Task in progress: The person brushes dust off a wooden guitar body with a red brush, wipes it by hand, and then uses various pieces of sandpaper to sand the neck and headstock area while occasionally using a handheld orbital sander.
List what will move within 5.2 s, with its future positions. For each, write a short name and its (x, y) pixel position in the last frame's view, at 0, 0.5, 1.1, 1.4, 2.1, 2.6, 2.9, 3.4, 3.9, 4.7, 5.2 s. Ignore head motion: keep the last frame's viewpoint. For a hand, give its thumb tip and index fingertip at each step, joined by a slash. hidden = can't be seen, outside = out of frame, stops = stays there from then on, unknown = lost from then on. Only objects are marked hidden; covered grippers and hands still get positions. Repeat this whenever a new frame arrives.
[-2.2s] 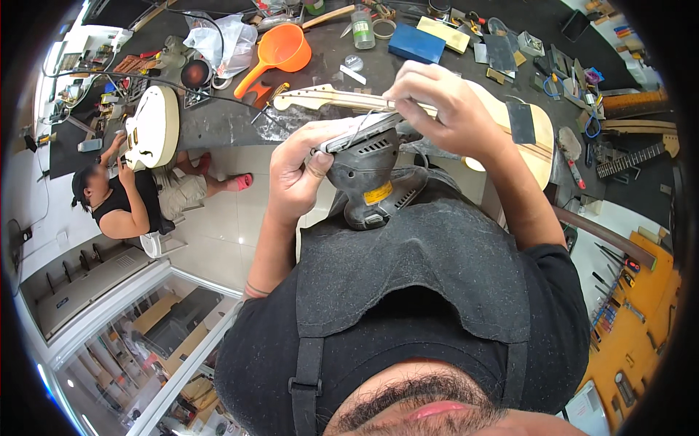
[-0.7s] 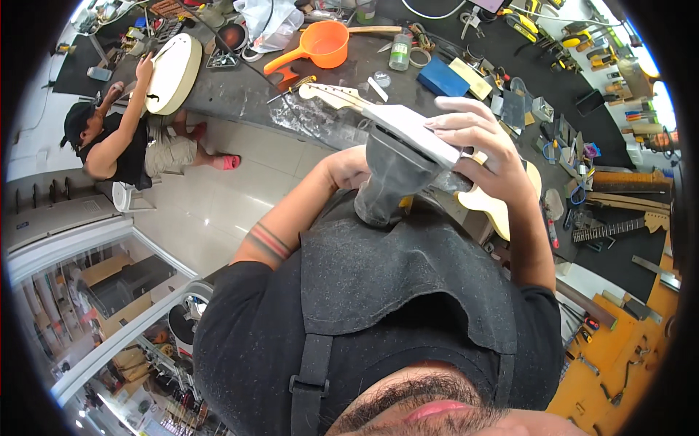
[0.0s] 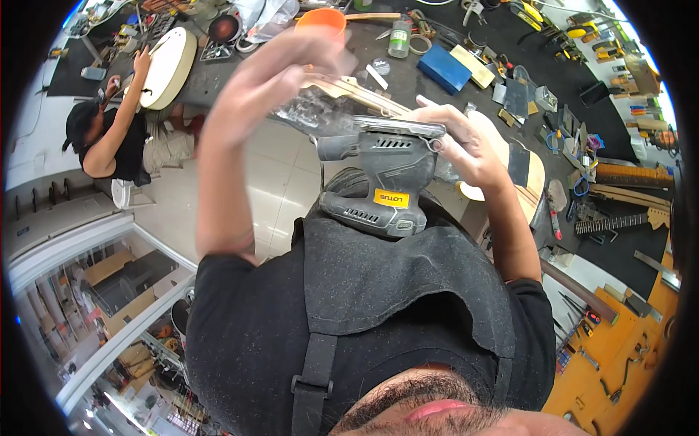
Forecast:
dark grey Lotus palm sander: (391, 177) (373, 178) (393, 178) (410, 182) (418, 184) (424, 188) (424, 190) (421, 181) (431, 183) (419, 187) (424, 186)
worn white sandpaper with yellow backing: (399, 121) (384, 126) (396, 124) (415, 131) (418, 135) (419, 139) (420, 140) (417, 137) (430, 141) (409, 150) (428, 135)
left hand: (299, 75)/(335, 36) (364, 125)/(401, 118) (394, 158)/(414, 114) (414, 174)/(437, 120) (423, 162)/(438, 123) (430, 165)/(439, 127) (431, 167)/(443, 129) (422, 172)/(437, 121) (429, 180)/(449, 127) (407, 162)/(414, 152) (420, 149)/(404, 140)
right hand: (431, 146)/(412, 120) (418, 136)/(425, 142) (436, 141)/(438, 152) (447, 97)/(455, 104) (449, 105)/(438, 107) (432, 81)/(425, 89) (417, 82)/(414, 88) (465, 127)/(475, 131) (457, 113)/(464, 108) (409, 102)/(383, 126) (422, 111)/(397, 109)

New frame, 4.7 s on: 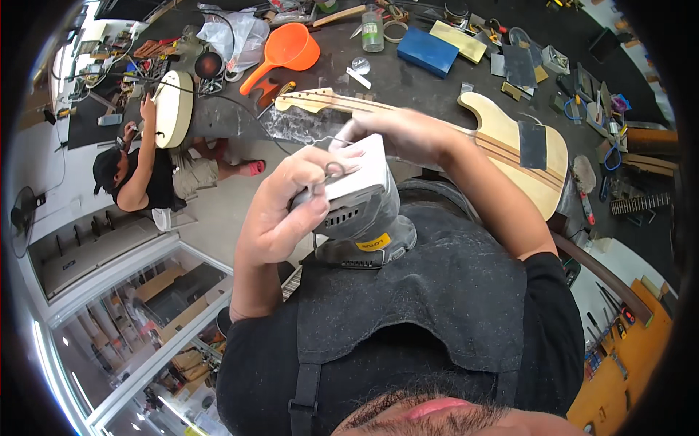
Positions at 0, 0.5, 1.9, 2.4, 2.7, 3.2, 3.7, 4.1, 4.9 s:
dark grey Lotus palm sander: (363, 214) (365, 213) (362, 213) (357, 205) (362, 184) (360, 169) (309, 159) (250, 178) (359, 142)
worn white sandpaper with yellow backing: (356, 170) (334, 174) (316, 185) (308, 173) (322, 147) (343, 141) (366, 141) (370, 73) (370, 73)
left hand: (321, 201)/(326, 189) (335, 184)/(319, 177) (354, 195)/(380, 141) (339, 190)/(355, 133) (337, 180)/(334, 140) (367, 208)/(349, 146) (303, 185)/(278, 160) (239, 178)/(250, 166) (311, 147)/(326, 126)
right hand: (352, 115)/(333, 147) (356, 127)/(339, 127) (315, 110)/(335, 112) (376, 132)/(381, 110) (372, 132)/(363, 120) (355, 125)/(362, 139) (353, 117)/(366, 127) (401, 63)/(414, 66) (462, 121)/(461, 108)

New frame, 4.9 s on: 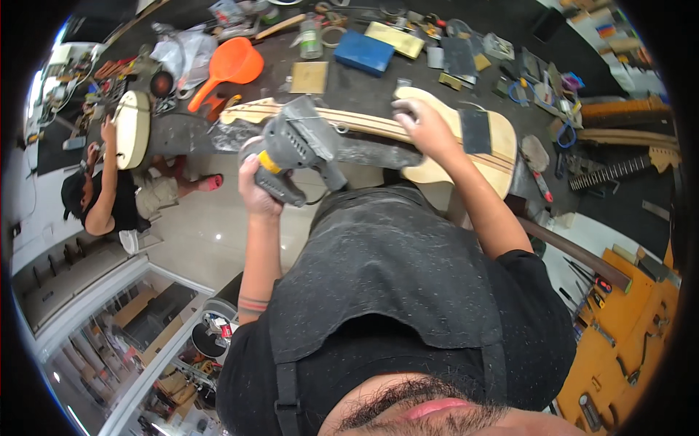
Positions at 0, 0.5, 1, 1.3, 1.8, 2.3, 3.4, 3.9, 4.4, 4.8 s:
dark grey Lotus palm sander: (293, 148) (324, 170) (337, 153) (336, 148) (338, 152) (334, 158) stops
dark grey sandpaper sheet: (475, 131) (474, 115) (415, 85) (356, 96) (350, 106) (344, 106) (348, 112) (346, 113) (346, 115) (345, 121)
left hand: (248, 157)/(262, 137) (302, 185)/(279, 168) (348, 170)/(312, 159) (356, 172)/(319, 154) (355, 183)/(324, 158) (323, 166)/(305, 152) (341, 126)/(343, 117) (339, 126)/(342, 118) (338, 130)/(341, 121) (337, 131)/(335, 126)
right hand: (395, 116)/(395, 103) (463, 115)/(485, 90) (422, 77)/(418, 73) (365, 88)/(367, 84) (363, 102)/(370, 93) (355, 102)/(357, 95) (365, 135)/(373, 135) (364, 134)/(373, 131) (364, 138)/(373, 136) (364, 141)/(372, 136)

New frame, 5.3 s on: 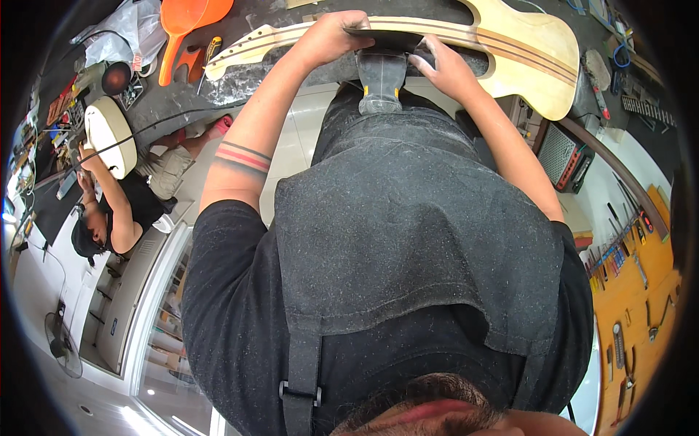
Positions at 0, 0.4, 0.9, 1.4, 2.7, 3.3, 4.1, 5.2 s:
dark grey Lotus palm sander: (381, 80) (381, 79) (381, 81) (381, 78) (373, 82) (376, 83) (378, 87) (377, 96)
dark grey sandpaper sheet: (386, 39) (385, 39) (385, 43) (387, 32) (360, 40) (360, 40) (365, 29) (363, 34)
left hand: (372, 42)/(362, 35) (372, 42)/(360, 35) (370, 45)/(361, 36) (378, 40)/(372, 32) (364, 58)/(363, 44) (362, 57)/(361, 42) (357, 57)/(340, 41) (348, 73)/(376, 72)
right hand: (412, 57)/(418, 43) (411, 61)/(413, 39) (407, 63)/(408, 49) (407, 68)/(409, 55) (400, 78)/(402, 69) (399, 66)/(407, 42) (388, 51)/(395, 55) (377, 75)/(370, 63)

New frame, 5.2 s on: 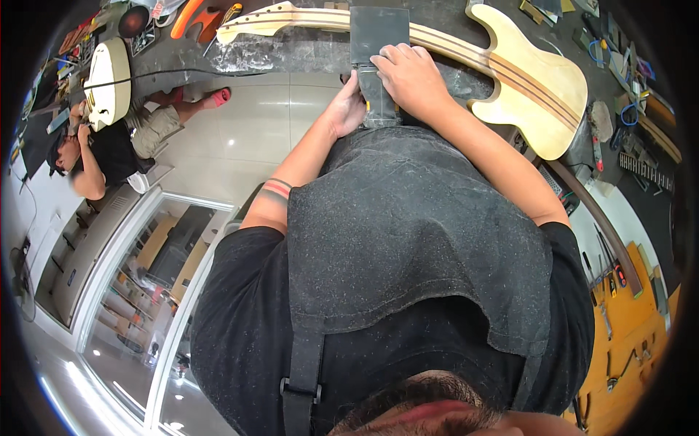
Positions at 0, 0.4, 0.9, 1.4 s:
dark grey Lotus palm sander: (377, 96) (376, 108) (342, 131) (323, 162)
dark grey sandpaper sheet: (379, 33) (374, 55) (353, 92) (329, 123)
left hand: (353, 67)/(381, 74) (350, 81)/(374, 78) (333, 125)/(302, 79) (306, 146)/(289, 152)
right hand: (382, 74)/(378, 61) (377, 83)/(377, 71) (367, 113)/(376, 92) (339, 135)/(359, 106)

